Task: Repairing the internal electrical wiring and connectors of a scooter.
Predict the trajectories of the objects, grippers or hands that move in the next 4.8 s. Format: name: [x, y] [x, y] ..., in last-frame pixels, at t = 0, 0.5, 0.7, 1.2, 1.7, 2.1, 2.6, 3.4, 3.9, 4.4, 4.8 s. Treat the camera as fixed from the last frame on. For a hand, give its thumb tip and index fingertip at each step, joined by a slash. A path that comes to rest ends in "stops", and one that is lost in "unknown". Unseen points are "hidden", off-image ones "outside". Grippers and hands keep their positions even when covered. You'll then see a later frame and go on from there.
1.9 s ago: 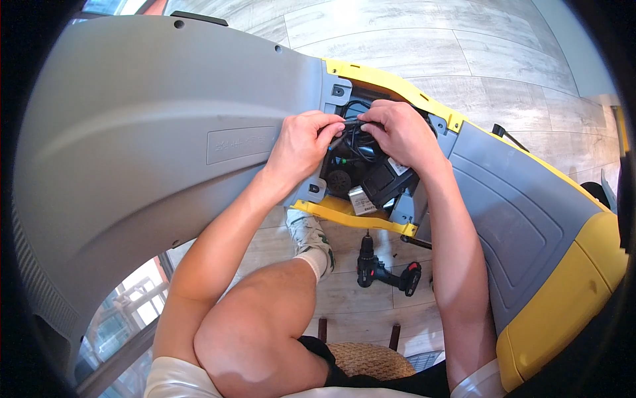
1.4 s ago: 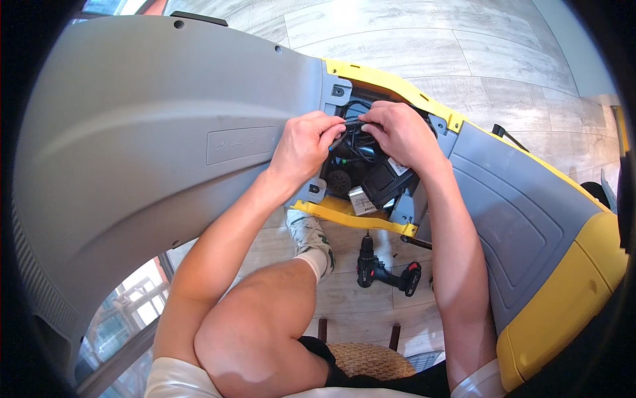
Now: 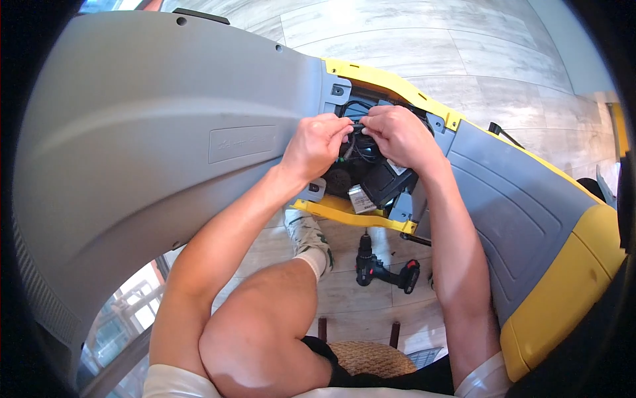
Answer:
black control box with white labels: [384, 184] [372, 182] [373, 186] [367, 187] [365, 192] hidden hidden hidden hidden hidden hidden
bundle of black cables: [360, 142] [359, 131] [361, 134] [362, 132] [361, 137] [364, 142] [380, 152] [394, 161] [395, 163] [389, 158] [389, 160]
black cable with blue plug: hidden hidden hidden [319, 100] [323, 107] [336, 112] hidden hidden hidden hidden hidden
left hand: [350, 129]/[351, 124] [341, 124]/[345, 103] [343, 135]/[352, 109] [338, 105]/[343, 107] [344, 114]/[341, 109] [345, 125]/[341, 107] [362, 127]/[357, 122] [362, 129]/[361, 120] [364, 127]/[369, 97] [351, 145]/[354, 127] [359, 143]/[359, 120]
right hand: [367, 134]/[363, 126] [374, 119]/[368, 109] [377, 129]/[371, 121] [380, 193]/[362, 150] [375, 203]/[363, 168] [347, 200]/[358, 184] [348, 192]/[351, 184] [345, 194]/[345, 170] stops

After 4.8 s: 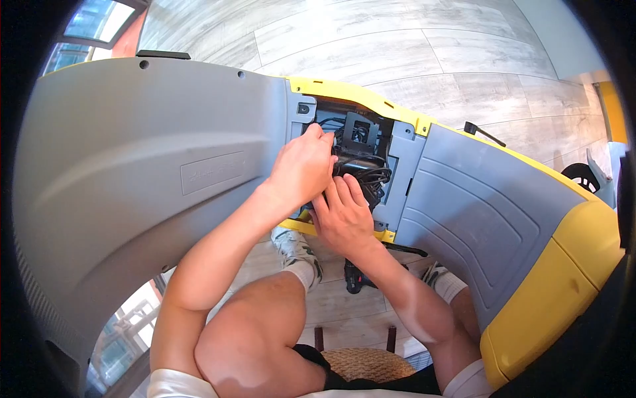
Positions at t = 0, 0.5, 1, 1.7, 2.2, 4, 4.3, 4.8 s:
bundle of black cables: [362, 171] [344, 165] [346, 167] [357, 168] [359, 168] [347, 164] stops
left hand: [331, 157]/[329, 134] [330, 93]/[332, 93] [335, 122]/[333, 121] [343, 121]/[340, 122] [344, 121]/[340, 124] [316, 136]/[312, 138] [321, 155]/[316, 156] [315, 143]/[312, 140]

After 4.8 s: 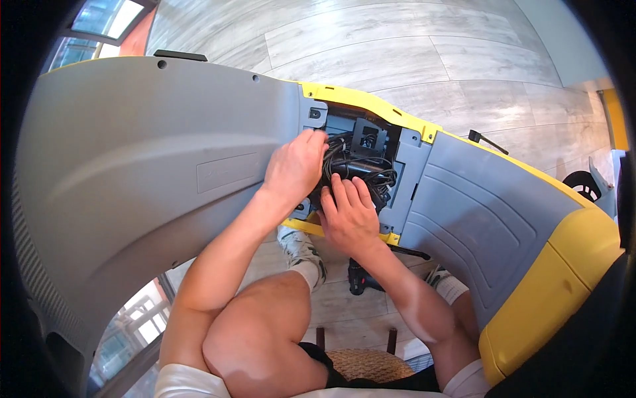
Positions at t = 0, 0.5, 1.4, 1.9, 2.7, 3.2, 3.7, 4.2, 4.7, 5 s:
bundle of black cables: [351, 169] [365, 171] [349, 171] [356, 176] [346, 180] [357, 174] [356, 169] [365, 172] [366, 178] [364, 181]
black cable with blue plug: hidden hidden hidden hidden hidden hidden [315, 145] [334, 162] [341, 158] [348, 163]
black cable with yellow plug: hidden hidden [358, 182] [397, 222] [370, 238] [400, 227] [424, 198] [430, 188] [392, 181] [388, 167]
left hand: [325, 147]/[323, 144] [339, 167]/[349, 153] [326, 184]/[338, 164] [326, 172]/[332, 165] [309, 178]/[340, 158] [316, 159]/[331, 147] [317, 148]/[318, 136] [328, 168]/[339, 158] [335, 161]/[337, 156] [339, 168]/[343, 159]
right hand: [326, 214]/[326, 187] [325, 216]/[326, 187] [376, 180]/[379, 173] [400, 174]/[401, 194] [366, 197]/[382, 211] [398, 181]/[408, 203] [437, 153]/[424, 193] [442, 154]/[426, 190] [395, 159]/[408, 185] [397, 159]/[399, 182]

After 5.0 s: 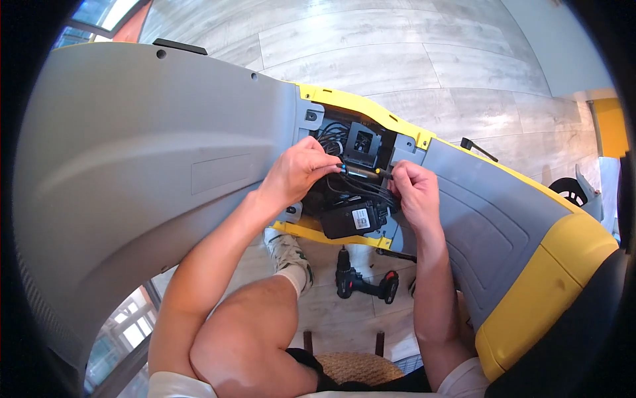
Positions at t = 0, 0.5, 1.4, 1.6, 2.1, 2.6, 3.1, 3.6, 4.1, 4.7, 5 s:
bundle of black cables: [358, 185] [357, 185] [358, 178] [358, 176] [346, 174] [349, 166] [353, 158] [353, 154] [339, 156] [340, 153] [330, 143]
black cable with blue plug: [342, 167] [343, 170] [319, 151] [316, 149] [307, 139] hidden hidden hidden [317, 152] [325, 146] [328, 144]
black cable with yellow plug: [383, 172] [413, 176] [421, 162] [423, 167] [388, 194] [381, 167] [375, 142] [380, 138] hidden hidden hidden
black cable with blue socket: hidden hidden hidden hidden hidden hidden hidden hidden hidden [323, 182] [357, 155]
black cable with green plug: hidden hidden hidden hidden hidden hidden hidden [333, 175] [327, 146] [333, 141] [339, 141]
left hand: [333, 172]/[337, 163] [334, 173]/[340, 166] [323, 157]/[331, 152] [318, 153]/[327, 146] [312, 144]/[314, 135] [314, 166]/[319, 165] [316, 183]/[324, 177] [325, 178]/[335, 172] [329, 155]/[328, 144] [329, 147]/[333, 138] [330, 148]/[335, 136]
right hand: [392, 164]/[393, 187] [421, 170]/[395, 176] [428, 165]/[403, 161] [434, 165]/[407, 156] [374, 196]/[379, 185] [366, 183]/[382, 184] [378, 169]/[381, 152] [385, 164]/[387, 144] [338, 190]/[333, 188] [339, 175]/[335, 172] [354, 160]/[349, 152]

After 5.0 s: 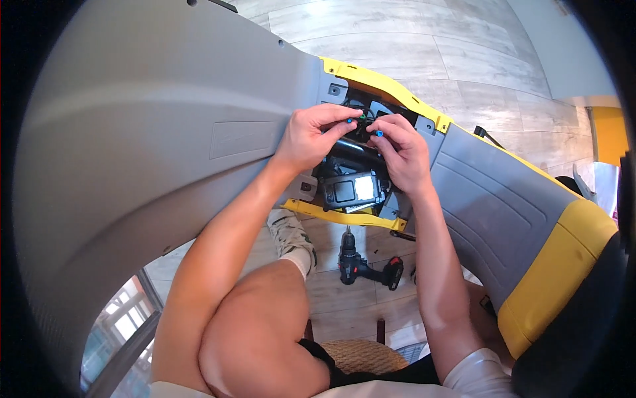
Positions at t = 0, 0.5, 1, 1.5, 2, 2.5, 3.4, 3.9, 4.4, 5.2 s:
black cable with blue plug: [350, 120] [352, 125] [353, 128] [354, 130] [355, 133] [360, 145] [357, 139] stops
left hand: [351, 124]/[358, 113] [350, 130]/[359, 119] [351, 133]/[360, 121] [352, 134]/[362, 122] [349, 137]/[355, 127] [357, 150]/[348, 140] [351, 136]/[354, 136] [352, 136]/[356, 139] [352, 138]/[355, 140] [350, 143]/[355, 137]
right hand: [375, 138]/[371, 130] [373, 140]/[369, 130] [370, 140]/[368, 130] [372, 140]/[368, 130] [373, 140]/[367, 133] [375, 140]/[364, 137] [383, 133]/[375, 137] [389, 131]/[380, 138] [390, 131]/[381, 138] [372, 138]/[373, 140]

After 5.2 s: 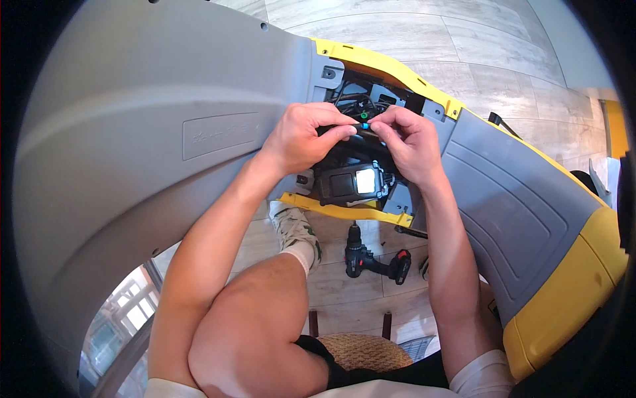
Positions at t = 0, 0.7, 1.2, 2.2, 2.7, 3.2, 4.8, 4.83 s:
bundle of black cables: [362, 106] [362, 106] [362, 106] [362, 106] [362, 106] [362, 106] [366, 116] [367, 118]
left hand: [349, 131]/[355, 125] [353, 132]/[354, 128] [353, 132]/[354, 128] [351, 131]/[354, 128] [352, 130]/[354, 127] [352, 132]/[354, 128] [341, 139]/[340, 123] [343, 140]/[338, 126]
right hand: [373, 125]/[375, 127] [372, 127]/[376, 127] [373, 128]/[377, 129] [374, 129]/[377, 129] [374, 129]/[376, 129] [375, 128]/[376, 129] [380, 147]/[379, 122] [380, 151]/[379, 127]

